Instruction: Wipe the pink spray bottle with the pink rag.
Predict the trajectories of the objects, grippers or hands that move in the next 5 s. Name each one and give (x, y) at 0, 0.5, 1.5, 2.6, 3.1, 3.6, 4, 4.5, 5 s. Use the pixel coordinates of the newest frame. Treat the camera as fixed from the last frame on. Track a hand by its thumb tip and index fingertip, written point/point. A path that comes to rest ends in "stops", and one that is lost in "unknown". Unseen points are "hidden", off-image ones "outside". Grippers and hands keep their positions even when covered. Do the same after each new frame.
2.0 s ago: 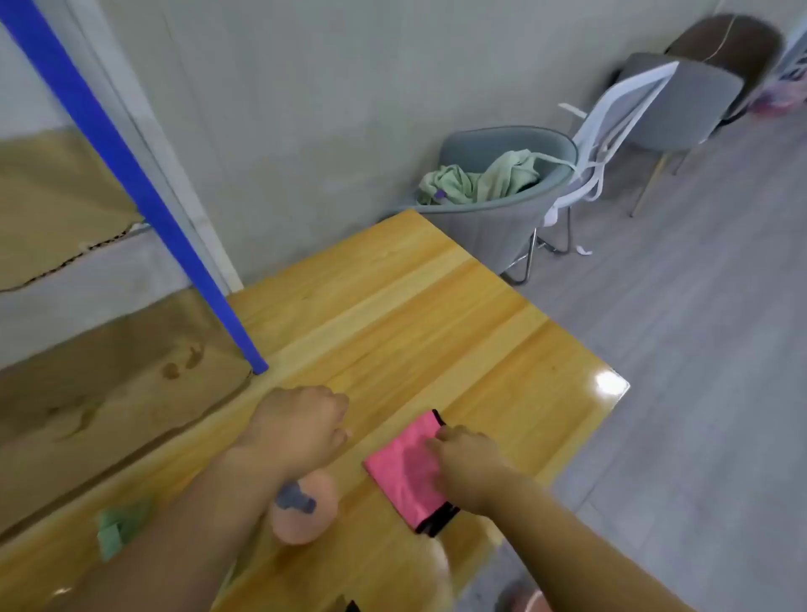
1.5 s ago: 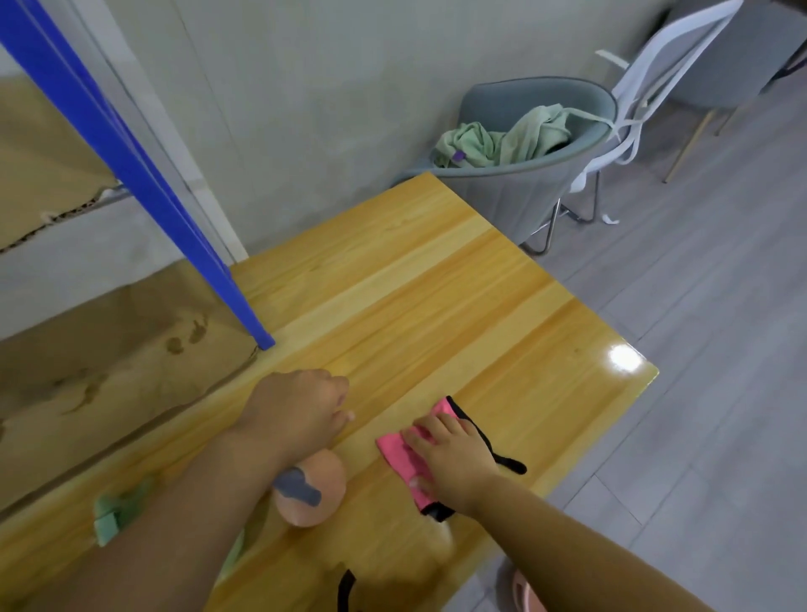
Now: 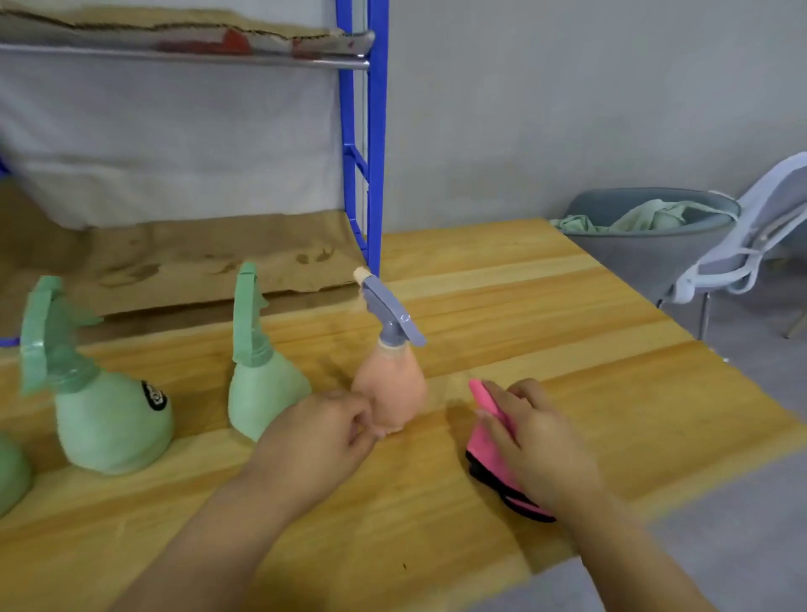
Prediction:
pink rag with black trim: (492, 448) (508, 446) (444, 515) (381, 496) (426, 474) (430, 466) (418, 441) (446, 488) (464, 510)
pink spray bottle: (390, 372) (396, 377) (350, 488) (334, 492) (351, 487) (357, 481) (359, 477) (360, 475) (362, 468)
left hand: (386, 425)/(369, 431) (402, 353)/(386, 330) (341, 502)/(342, 397) (328, 430)/(345, 421) (352, 412)/(370, 398) (361, 409)/(378, 387) (357, 414)/(372, 376) (361, 404)/(371, 374) (357, 398)/(375, 370)
right hand: (480, 406)/(477, 371) (498, 406)/(494, 355) (432, 472)/(436, 413) (370, 461)/(354, 436) (411, 410)/(417, 384) (424, 396)/(431, 363) (420, 395)/(425, 362) (427, 416)/(419, 395) (436, 436)/(426, 420)

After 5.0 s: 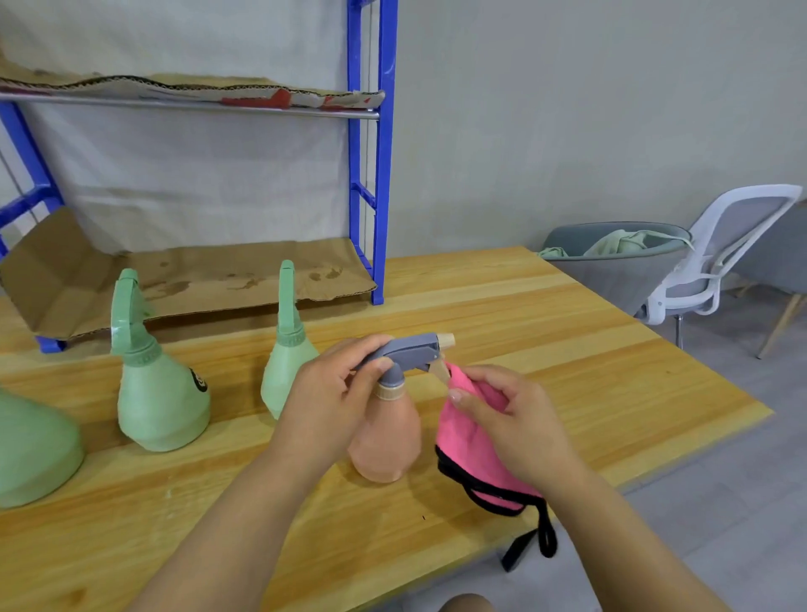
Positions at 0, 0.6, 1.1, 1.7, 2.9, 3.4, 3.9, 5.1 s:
pink rag with black trim: (474, 444) (494, 471) (470, 460) (402, 430) (423, 423) (429, 422) (456, 441) (411, 476)
pink spray bottle: (386, 424) (404, 431) (401, 427) (375, 418) (381, 416) (382, 415) (398, 430) (377, 435)
left hand: (383, 357)/(396, 336) (457, 384)/(433, 348) (385, 372)/(393, 336) (374, 369)/(385, 331) (381, 353)/(391, 342) (389, 359)/(387, 340) (394, 352)/(413, 338) (393, 389)/(401, 326)
right hand: (447, 389)/(439, 373) (468, 417)/(458, 390) (452, 417)/(450, 377) (397, 388)/(397, 366) (426, 382)/(432, 356) (424, 368)/(429, 350) (445, 378)/(441, 360) (403, 418)/(397, 383)

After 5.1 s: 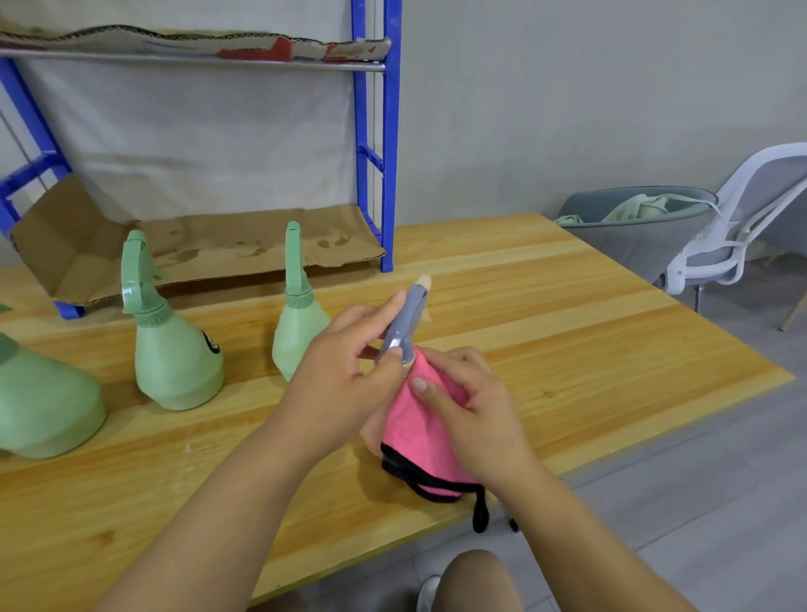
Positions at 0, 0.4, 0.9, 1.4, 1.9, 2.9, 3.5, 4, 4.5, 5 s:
pink rag with black trim: (419, 432) (412, 430) (405, 437) (411, 435) (408, 430) (458, 382) (475, 365) (484, 351) (476, 357) (462, 354)
pink spray bottle: (385, 391) (379, 387) (381, 390) (381, 394) (382, 391) (407, 357) (421, 337) (427, 322) (418, 329) (417, 325)
left hand: (401, 346)/(408, 283) (399, 359)/(401, 298) (398, 361)/(402, 337) (403, 389)/(394, 340) (402, 435)/(374, 362) (385, 389)/(383, 321) (395, 388)/(401, 317) (379, 357)/(399, 322) (365, 373)/(398, 327) (395, 394)/(395, 319)
right hand: (411, 376)/(404, 342) (412, 375)/(399, 345) (419, 396)/(411, 351) (423, 398)/(416, 357) (412, 409)/(422, 353) (457, 347)/(431, 318) (480, 332)/(459, 293) (483, 327)/(468, 307) (476, 315)/(471, 264) (467, 311)/(475, 255)

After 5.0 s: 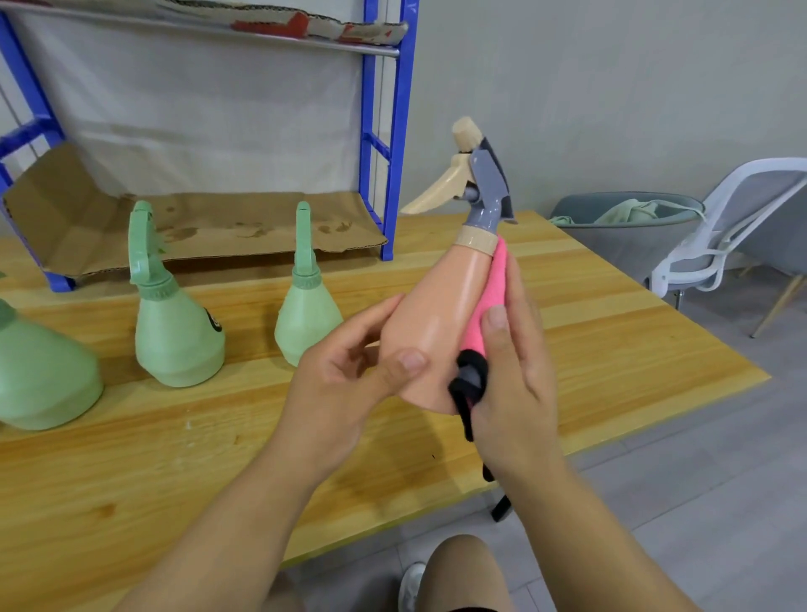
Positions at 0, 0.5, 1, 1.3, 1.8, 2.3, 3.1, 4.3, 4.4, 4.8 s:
pink rag with black trim: (479, 334) (512, 335) (463, 327) (496, 328) (464, 330) (471, 324) (444, 352) (457, 351) (449, 347) (449, 365)
pink spray bottle: (441, 303) (450, 313) (439, 293) (440, 313) (432, 306) (438, 312) (400, 279) (423, 284) (418, 284) (403, 288)
left hand: (423, 366)/(415, 299) (421, 373)/(428, 313) (438, 361)/(414, 287) (420, 360)/(426, 294) (434, 379)/(413, 283) (427, 360)/(423, 292) (397, 308)/(398, 280) (421, 294)/(416, 284) (405, 299)/(407, 278) (415, 314)/(396, 281)
right hand: (488, 292)/(494, 239) (479, 305)/(445, 310) (467, 300)/(489, 241) (494, 296)/(471, 291) (484, 287)/(471, 238) (489, 282)/(466, 238) (441, 332)/(448, 272) (485, 307)/(442, 282) (470, 315)/(458, 274) (466, 295)/(422, 287)

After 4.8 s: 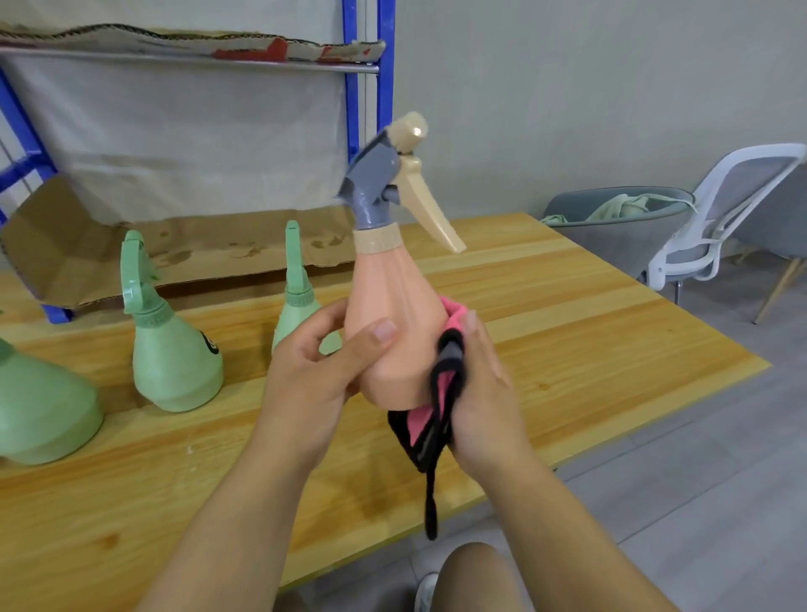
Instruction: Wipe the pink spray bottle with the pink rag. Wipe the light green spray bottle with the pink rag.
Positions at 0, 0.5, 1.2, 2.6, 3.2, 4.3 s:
pink rag with black trim: (441, 376) (423, 355) (426, 357) (454, 357) (482, 419) (494, 380)
pink spray bottle: (391, 303) (385, 303) (389, 303) (399, 324) (417, 318) (432, 286)
left hand: (402, 329)/(385, 295) (410, 329)/(402, 318) (415, 333)/(388, 309) (411, 356)/(413, 318) (421, 365)/(389, 314) (424, 335)/(388, 311)
right hand: (454, 306)/(411, 300) (432, 326)/(433, 282) (419, 342)/(437, 280) (458, 330)/(443, 281) (460, 363)/(447, 377) (473, 354)/(478, 328)

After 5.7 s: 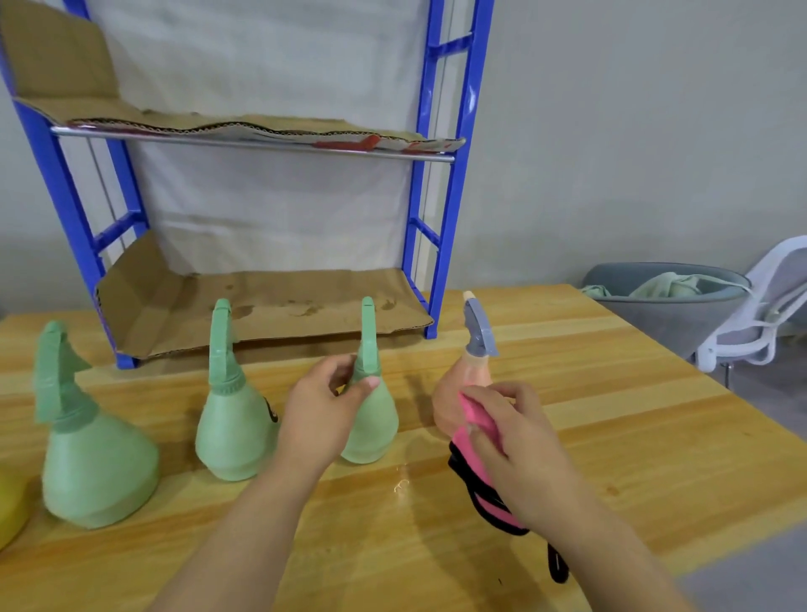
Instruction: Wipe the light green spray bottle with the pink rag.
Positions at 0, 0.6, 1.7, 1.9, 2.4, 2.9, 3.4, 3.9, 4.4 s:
pink rag with black trim: (479, 457) (462, 468) (417, 411) (428, 430) (406, 456) (402, 467) (418, 446) (431, 450) (454, 483)
light green spray bottle: (369, 406) (364, 465) (363, 477) (364, 478) (361, 475) (358, 477) (361, 472) (356, 468) (356, 456)
left hand: (377, 375)/(370, 357) (374, 438)/(370, 415) (373, 447)/(375, 419) (363, 444)/(357, 399) (362, 411)/(370, 383) (368, 413)/(374, 385) (368, 405)/(380, 379) (361, 400)/(376, 379) (352, 390)/(373, 366)
right hand: (470, 420)/(458, 378) (431, 442)/(438, 381) (388, 372)/(368, 350) (404, 392)/(383, 366) (382, 414)/(377, 388) (381, 424)/(374, 402) (399, 399)/(396, 371) (405, 398)/(398, 378) (425, 433)/(408, 415)

